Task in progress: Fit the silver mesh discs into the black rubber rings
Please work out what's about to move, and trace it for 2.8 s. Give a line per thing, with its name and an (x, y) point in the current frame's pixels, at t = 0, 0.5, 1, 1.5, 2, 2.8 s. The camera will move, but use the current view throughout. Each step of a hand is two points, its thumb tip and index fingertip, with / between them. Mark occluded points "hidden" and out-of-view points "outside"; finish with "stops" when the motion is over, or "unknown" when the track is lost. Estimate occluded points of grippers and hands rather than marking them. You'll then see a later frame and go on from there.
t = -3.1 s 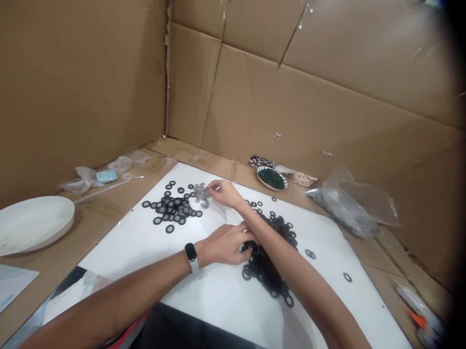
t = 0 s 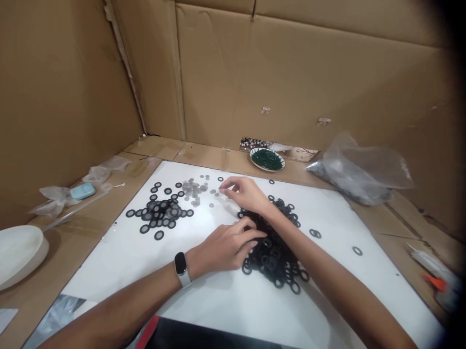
silver mesh disc: (221, 190) (260, 222) (266, 227) (266, 228) (263, 221) (264, 221)
left hand: (255, 243)/(267, 236) (255, 226)/(260, 219) (248, 221)/(256, 216) (244, 221)/(254, 215) (245, 221)/(254, 215) (252, 230)/(260, 214)
right hand: (223, 190)/(221, 192) (265, 222)/(260, 221) (270, 230)/(266, 227) (273, 233)/(265, 228) (278, 234)/(266, 225) (275, 238)/(266, 225)

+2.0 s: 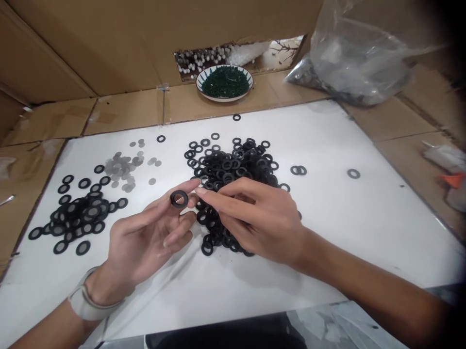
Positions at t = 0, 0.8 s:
black rubber ring: (179, 199) (188, 212)
left hand: (172, 199)/(190, 183) (178, 214)/(196, 180)

